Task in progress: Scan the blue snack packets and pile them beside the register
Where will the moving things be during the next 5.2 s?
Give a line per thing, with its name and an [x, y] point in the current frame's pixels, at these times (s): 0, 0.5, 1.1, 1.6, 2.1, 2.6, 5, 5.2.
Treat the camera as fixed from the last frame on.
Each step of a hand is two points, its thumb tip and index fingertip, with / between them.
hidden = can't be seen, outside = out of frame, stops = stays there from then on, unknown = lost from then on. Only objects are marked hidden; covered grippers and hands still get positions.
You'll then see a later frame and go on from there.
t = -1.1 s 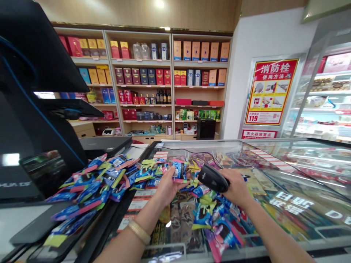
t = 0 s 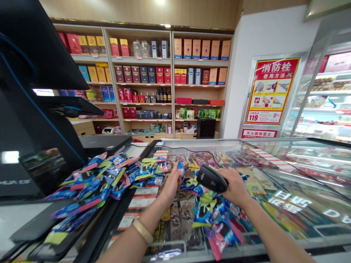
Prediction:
black handheld barcode scanner: [212, 179] [219, 172] [218, 173] [218, 174] [213, 180] [212, 179] [215, 178] [213, 182]
blue snack packet with pink ends: [180, 168] [201, 180] hidden hidden hidden hidden hidden hidden
blue snack packet with pink ends: hidden hidden hidden [176, 176] [177, 171] [180, 172] [186, 186] [186, 186]
left hand: [180, 171]/[182, 161] [198, 187]/[203, 174] [162, 187]/[169, 178] [179, 181]/[179, 166] [178, 178]/[179, 162] [180, 179]/[182, 162] [170, 165]/[174, 170] [171, 165]/[179, 170]
right hand: [218, 184]/[213, 177] [220, 179]/[220, 171] [217, 180]/[220, 172] [218, 180]/[219, 172] [218, 183]/[214, 177] [217, 184]/[213, 178] [220, 183]/[217, 176] [219, 184]/[213, 179]

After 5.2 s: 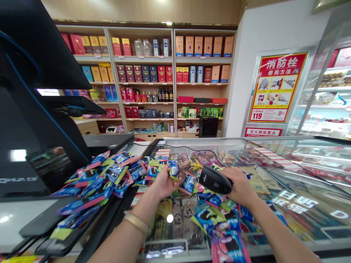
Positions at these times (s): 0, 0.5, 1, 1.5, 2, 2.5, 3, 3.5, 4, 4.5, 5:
black handheld barcode scanner: [215, 180] [213, 182] [218, 177] [218, 176] [218, 176] [217, 177] [217, 181] [219, 176] stops
blue snack packet with green ends: [174, 170] [177, 170] [191, 176] [191, 176] [191, 176] [191, 176] [191, 176] [191, 176] hidden hidden hidden
left hand: [172, 164]/[180, 168] [174, 163]/[182, 170] [188, 171]/[187, 164] [169, 177]/[174, 174] [174, 168]/[172, 157] [176, 167]/[171, 160] [178, 168]/[172, 167] [183, 170]/[179, 165] [191, 178]/[192, 164] [161, 170]/[158, 166] [161, 160]/[159, 154]
right hand: [222, 183]/[215, 178] [219, 184]/[214, 181] [222, 182]/[217, 175] [221, 182]/[219, 175] [219, 182]/[219, 175] [222, 182]/[217, 175] [221, 184]/[216, 180] [221, 182]/[219, 175] [223, 179]/[222, 174] stops

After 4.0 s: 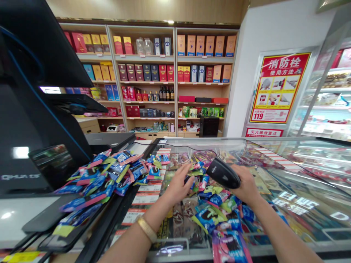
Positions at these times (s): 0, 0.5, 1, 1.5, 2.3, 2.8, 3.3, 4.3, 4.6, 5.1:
black handheld barcode scanner: [223, 173] [222, 174] [221, 174] [220, 175] [216, 183] [221, 176] [221, 174] [218, 176] stops
blue snack packet with green ends: hidden hidden [160, 157] [175, 161] [180, 175] [195, 167] [196, 169] hidden hidden hidden
blue snack packet with pink ends: hidden hidden hidden hidden hidden hidden hidden [168, 165] [176, 163] [183, 167]
left hand: [192, 177]/[193, 164] [162, 169]/[158, 165] [162, 159]/[160, 153] [166, 160]/[165, 162] [175, 165]/[176, 167] [188, 168]/[187, 163] [172, 167]/[171, 159] [167, 169]/[170, 169] [172, 171]/[174, 173] [177, 174]/[180, 177]
right hand: [224, 179]/[223, 173] [223, 179]/[223, 173] [223, 179]/[222, 173] [222, 180]/[221, 174] [221, 184]/[216, 182] [223, 181]/[221, 173] [223, 179]/[222, 173] [221, 181]/[219, 175] stops

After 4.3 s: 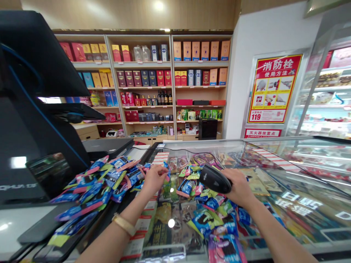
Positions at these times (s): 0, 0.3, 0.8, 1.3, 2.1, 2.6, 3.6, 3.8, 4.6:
blue snack packet with pink ends: [166, 170] [172, 167] [179, 172] [189, 185] stops
blue snack packet with pink ends: hidden hidden hidden hidden [157, 175] [165, 170] [180, 175] [179, 181] [179, 181]
left hand: [164, 174]/[168, 174] [169, 175]/[171, 178] [174, 179]/[176, 181] [179, 186]/[183, 189] [159, 178]/[160, 178] [163, 168]/[163, 176] [177, 175]/[181, 180] [180, 180]/[181, 172] [136, 168]/[131, 162]

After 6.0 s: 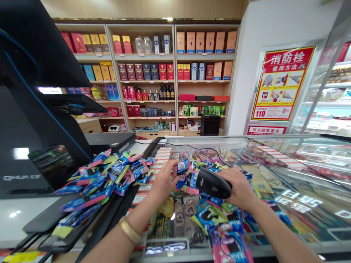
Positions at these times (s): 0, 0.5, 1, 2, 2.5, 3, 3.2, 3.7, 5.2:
black handheld barcode scanner: [213, 183] [215, 182] [219, 178] [219, 178] [218, 179] [216, 179] [217, 178] [218, 178] [216, 180]
blue snack packet with pink ends: hidden hidden hidden [150, 164] [172, 164] [179, 171] [183, 168] hidden hidden
left hand: [175, 175]/[179, 164] [177, 176]/[180, 165] [186, 178]/[187, 162] [150, 168]/[150, 156] [170, 169]/[171, 163] [177, 174]/[179, 167] [181, 174]/[179, 166] [171, 172]/[171, 161] [176, 169]/[177, 165]
right hand: [220, 186]/[212, 179] [221, 185]/[214, 180] [225, 180]/[220, 176] [224, 181]/[220, 176] [223, 182]/[217, 177] [223, 183]/[217, 178] [224, 182]/[218, 177] [224, 181]/[219, 177] [223, 183]/[216, 179]

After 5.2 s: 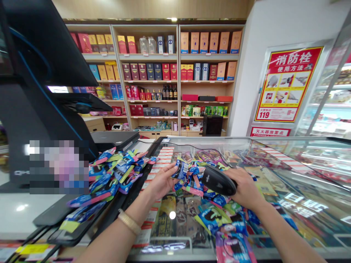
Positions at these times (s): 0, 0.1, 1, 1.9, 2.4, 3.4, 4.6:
blue snack packet with green ends: hidden hidden hidden hidden [172, 163] [188, 170] [191, 170]
left hand: [179, 169]/[180, 165] [180, 169]/[181, 165] [178, 172]/[183, 165] [135, 161]/[136, 143] [168, 170]/[174, 163] [178, 174]/[184, 171] [141, 156]/[136, 147]

